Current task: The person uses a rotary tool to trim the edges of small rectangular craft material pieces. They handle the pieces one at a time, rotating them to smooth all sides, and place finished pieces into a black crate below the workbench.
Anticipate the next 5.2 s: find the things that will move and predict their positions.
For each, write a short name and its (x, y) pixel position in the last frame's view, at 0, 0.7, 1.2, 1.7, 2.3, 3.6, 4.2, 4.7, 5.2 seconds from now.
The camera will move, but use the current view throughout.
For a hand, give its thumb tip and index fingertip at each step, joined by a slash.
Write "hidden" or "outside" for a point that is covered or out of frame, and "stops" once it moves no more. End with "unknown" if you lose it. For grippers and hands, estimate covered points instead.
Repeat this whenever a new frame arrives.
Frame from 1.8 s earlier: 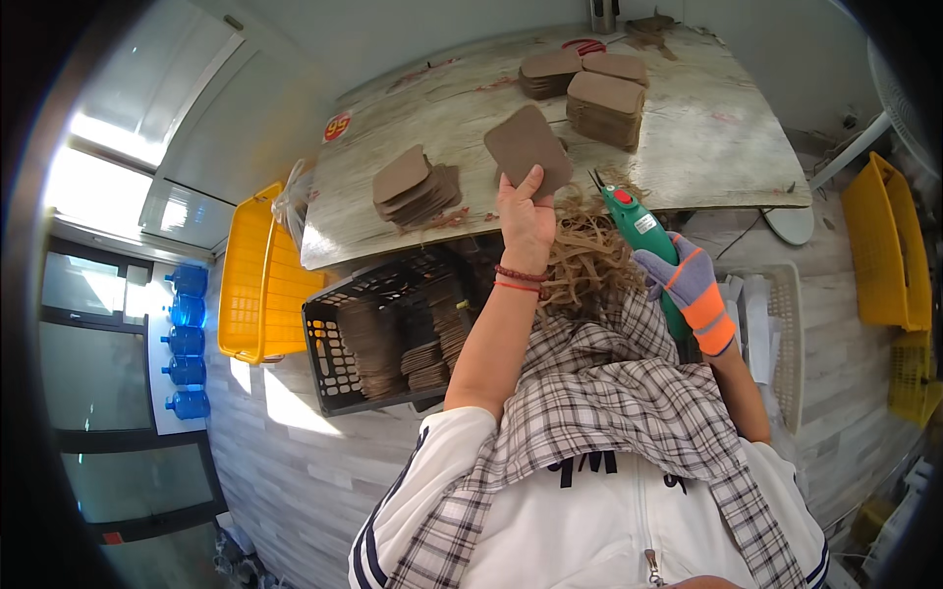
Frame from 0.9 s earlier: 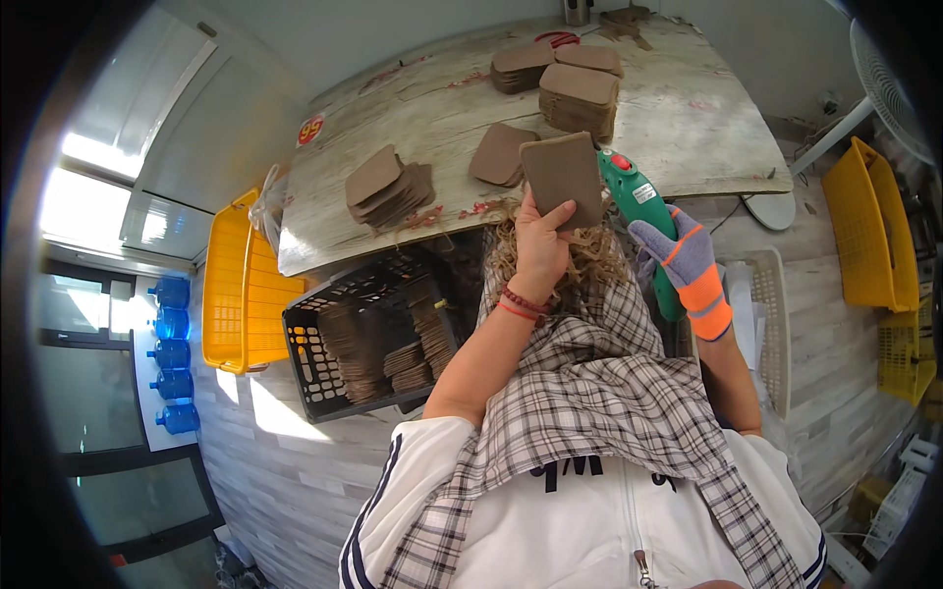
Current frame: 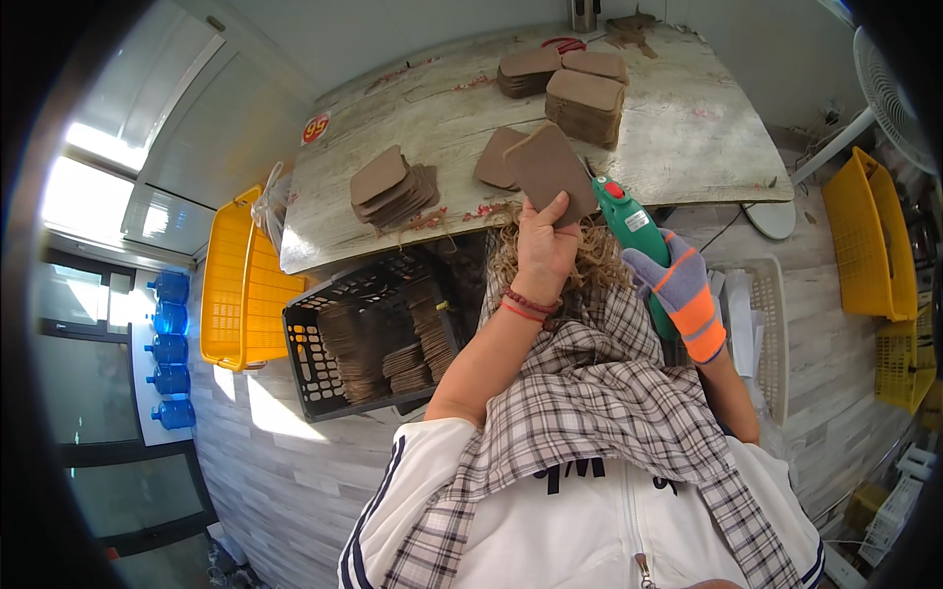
green electric cutter: (635, 230) (651, 220) (652, 255) (639, 253) (630, 274) (631, 263) (623, 255) (614, 220) (627, 209)
brown rectangular piece: (551, 175) (568, 194) (555, 218) (563, 245) (522, 251) (375, 176) stops
brown rectangular piece: (497, 156) (497, 156) (497, 156) (497, 156) (497, 156) (497, 156) (499, 149) (499, 140) (543, 161)
left hand: (563, 196)/(545, 175) (575, 215)/(565, 189) (541, 236)/(546, 207) (548, 264)/(557, 234) (513, 233)/(510, 221) (467, 164)/(448, 145) (499, 160)/(481, 160) (524, 161)/(505, 149) (561, 186)/(543, 166)
right hand: (625, 254)/(638, 241) (645, 245)/(653, 235) (649, 283)/(656, 264) (635, 281)/(643, 263) (632, 302)/(635, 285) (631, 283)/(639, 274) (620, 274)/(629, 264) (606, 237)/(616, 230) (617, 229)/(627, 224)

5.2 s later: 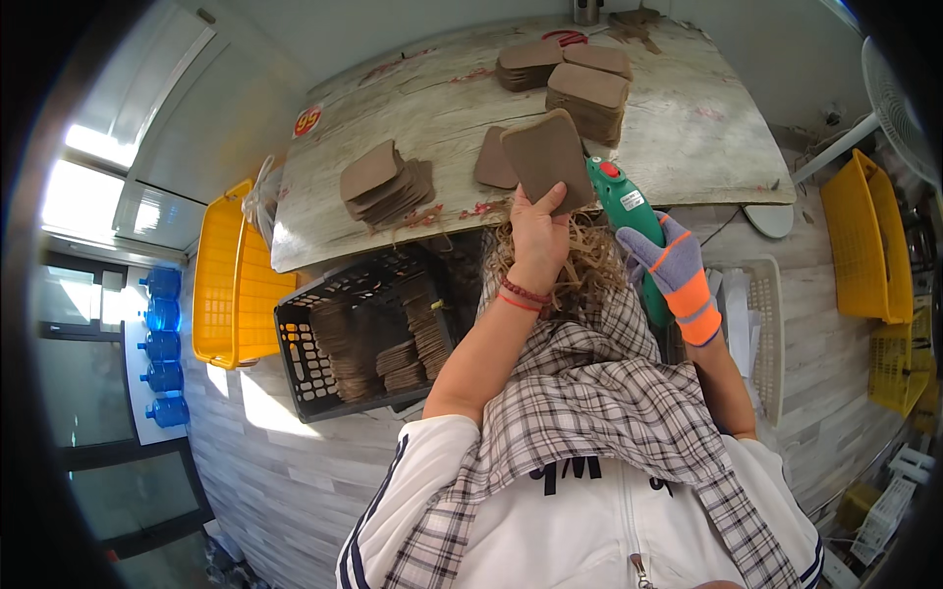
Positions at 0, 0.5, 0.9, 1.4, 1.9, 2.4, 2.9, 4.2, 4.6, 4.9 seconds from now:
green electric cutter: (631, 211) (648, 226) (636, 244) (632, 250) (624, 264) (601, 265) (566, 235) (564, 217) (546, 208) (545, 210)
brown rectangular piece: (548, 162) (546, 191) (546, 222) (517, 231) (510, 242) (524, 266) (356, 189) (384, 167) stops
left hand: (562, 185)/(543, 163) (538, 214)/(535, 185) (530, 240)/(537, 208) (503, 227)/(500, 210) (500, 222)/(497, 210) (521, 246)/(521, 234) (343, 187)/(339, 174) (376, 192)/(357, 159) stops
right hand: (620, 231)/(629, 225) (644, 251)/(648, 237) (633, 272)/(638, 254) (630, 277)/(635, 262) (627, 291)/(629, 273) (604, 292)/(609, 275) (566, 258)/(574, 243) (559, 235)/(575, 224) (545, 230)/(560, 210) (543, 232)/(559, 210)

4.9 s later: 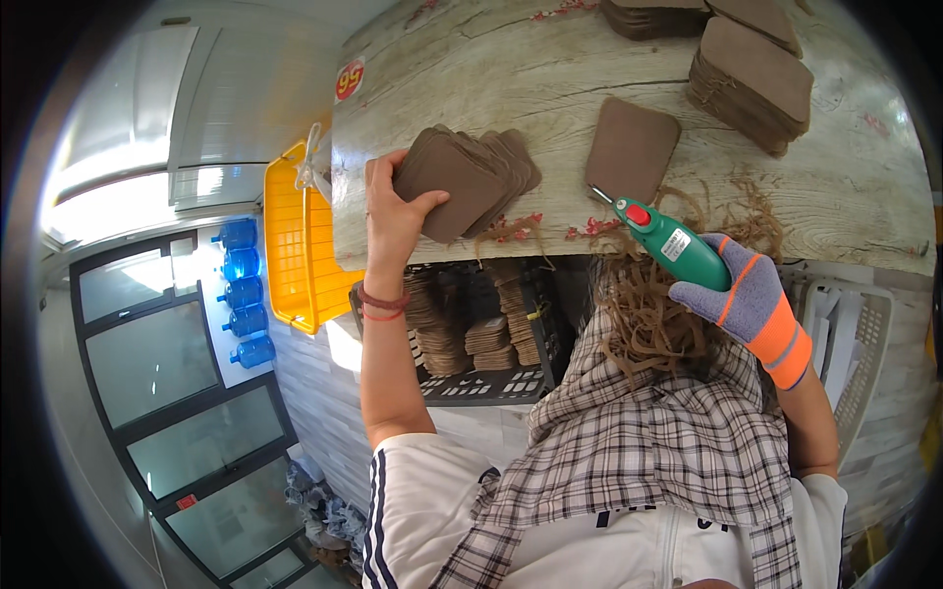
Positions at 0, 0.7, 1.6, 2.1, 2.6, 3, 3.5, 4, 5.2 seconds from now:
green electric cutter: (678, 250) (691, 315) (740, 305) (759, 301) (766, 300) (775, 291) (785, 304) (809, 287) (785, 345)
brown rectangular piece: (449, 188) (525, 317) (428, 225) (426, 208) stops
brown rectangular piece: (634, 152) (634, 152) (634, 152) (634, 152) (634, 144) (613, 155) (673, 158) (719, 200) (679, 289)
small bunch of brown pieces: (455, 184) (517, 285) (437, 209) stops
left hand: (441, 195)/(410, 157) (509, 272)/(476, 235) (423, 189)/(417, 154) (497, 148)/(486, 131) (625, 155)/(587, 142) (621, 165)/(597, 138) (685, 180)/(656, 144) (720, 224)/(704, 184) (651, 301)/(661, 258)
right hand: (673, 295)/(694, 246) (679, 374)/(701, 294) (725, 357)/(745, 298) (746, 343)/(761, 302) (756, 334)/(769, 301) (760, 324)/(771, 296) (765, 340)/(775, 310) (788, 323)/(797, 300) (770, 388)/(782, 347)

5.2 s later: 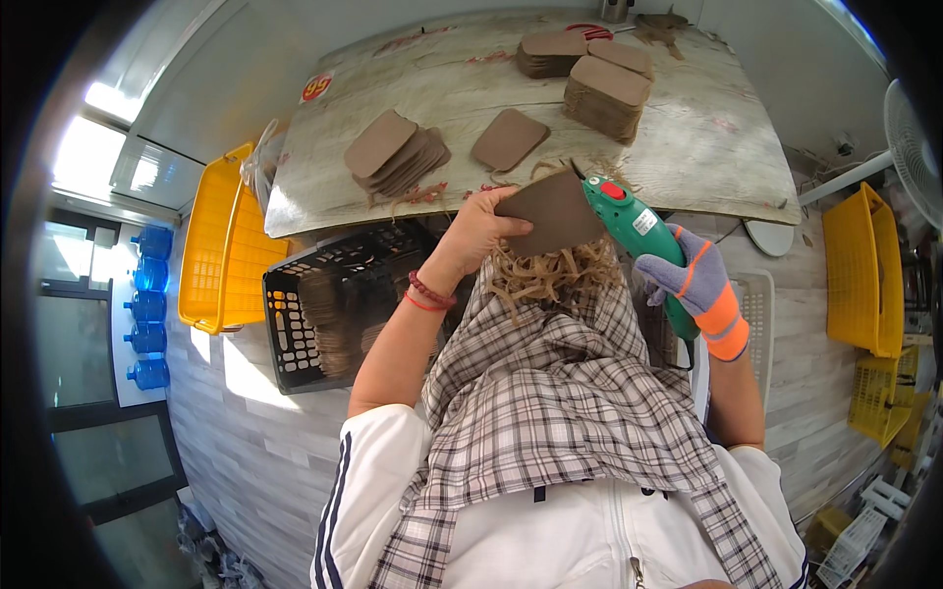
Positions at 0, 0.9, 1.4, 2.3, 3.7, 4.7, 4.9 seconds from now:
green electric cutter: (641, 231) (615, 247) (603, 222) (627, 235) (630, 243) (646, 209) (653, 203)
brown rectangular piece: (551, 212) (517, 226) (531, 237) (385, 147) (372, 139) stops
brown rectangular piece: (510, 140) (510, 140) (510, 140) (510, 140) (516, 135) (562, 120) (577, 134)
left hand: (530, 225)/(537, 198) (509, 210)/(513, 197) (517, 215)/(517, 188) (377, 143)/(368, 132) (503, 155)/(481, 135) (566, 142)/(550, 124) (581, 156)/(566, 134)
right hand: (637, 261)/(642, 244) (617, 282)/(623, 261) (602, 256)/(609, 236) (623, 261)/(631, 245) (625, 265)/(634, 255) (635, 231)/(643, 226) (641, 224)/(649, 223)

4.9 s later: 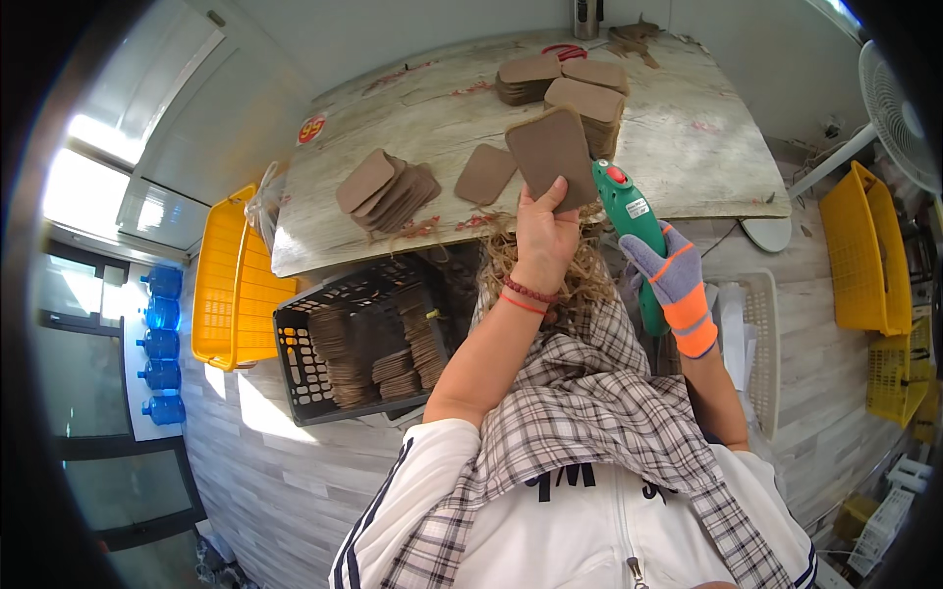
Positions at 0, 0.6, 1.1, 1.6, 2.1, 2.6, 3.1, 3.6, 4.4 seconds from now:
green electric cutter: (634, 216) (650, 236) (633, 253) (622, 273) (604, 280) (600, 266) (616, 260) (623, 253) (632, 237)
brown rectangular piece: (553, 159) (544, 190) (548, 237) (510, 245) (524, 274) (464, 239) (365, 175) stops
brown rectangular piece: (485, 174) (485, 174) (485, 174) (485, 174) (485, 174) (485, 174) (485, 174) (491, 162) (544, 168)
left hand: (561, 179)/(546, 159) (532, 208)/(528, 185) (530, 249)/(535, 223) (498, 235)/(495, 218) (521, 257)/(520, 241) (445, 229)/(440, 197) (458, 179)/(446, 152) (495, 175)/(480, 167) (557, 186)/(541, 169)
right hand: (622, 239)/(632, 236) (646, 262)/(651, 251) (631, 282)/(637, 264) (623, 301)/(627, 285) (607, 310)/(612, 291) (598, 293)/(603, 276) (616, 282)/(621, 272) (618, 273)/(628, 262) (623, 256)/(632, 246)

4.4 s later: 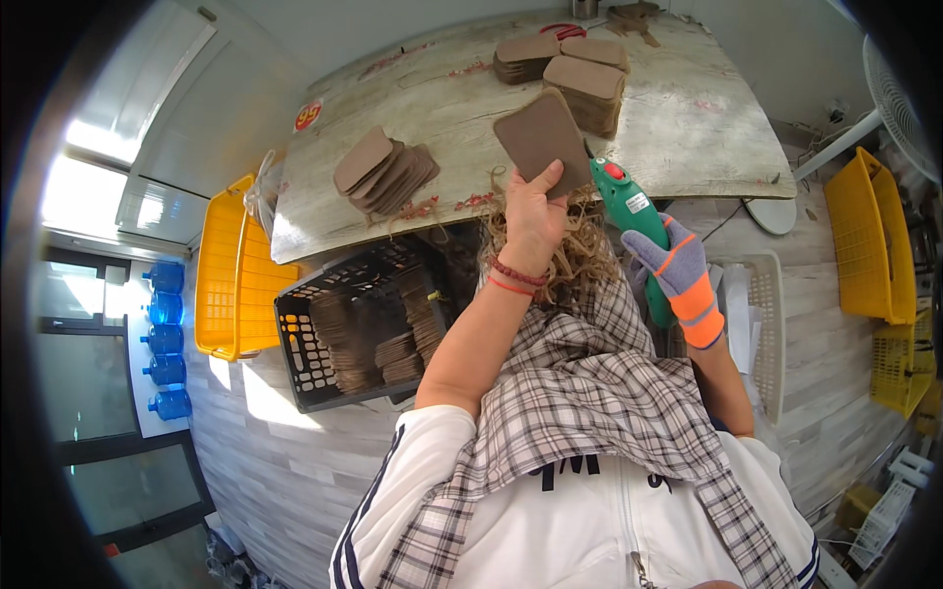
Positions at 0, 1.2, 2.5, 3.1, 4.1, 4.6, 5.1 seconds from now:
green electric cutter: (635, 214) (625, 241) (587, 255) (616, 240) (641, 246) (632, 244) (629, 212)
brown rectangular piece: (542, 143) (545, 235) (524, 273) (367, 152) stops
tall stack of brown pieces: (586, 93) (586, 93) (586, 93) (586, 93) (521, 127) (478, 142) (478, 142)
brown rectangular piece: hidden hidden hidden (582, 74) (520, 113) (505, 111) (501, 111)
left hand: (557, 162)/(541, 146) (534, 251)/(542, 223) (527, 256)/(532, 211) (352, 152)/(340, 141) (514, 118)/(493, 106) (494, 121)/(472, 109) (514, 132)/(497, 117)
right hand: (626, 233)/(635, 224) (624, 270)/(632, 253) (591, 284)/(597, 264) (618, 264)/(623, 251) (639, 267)/(645, 254) (627, 267)/(635, 253) (621, 238)/(632, 223)

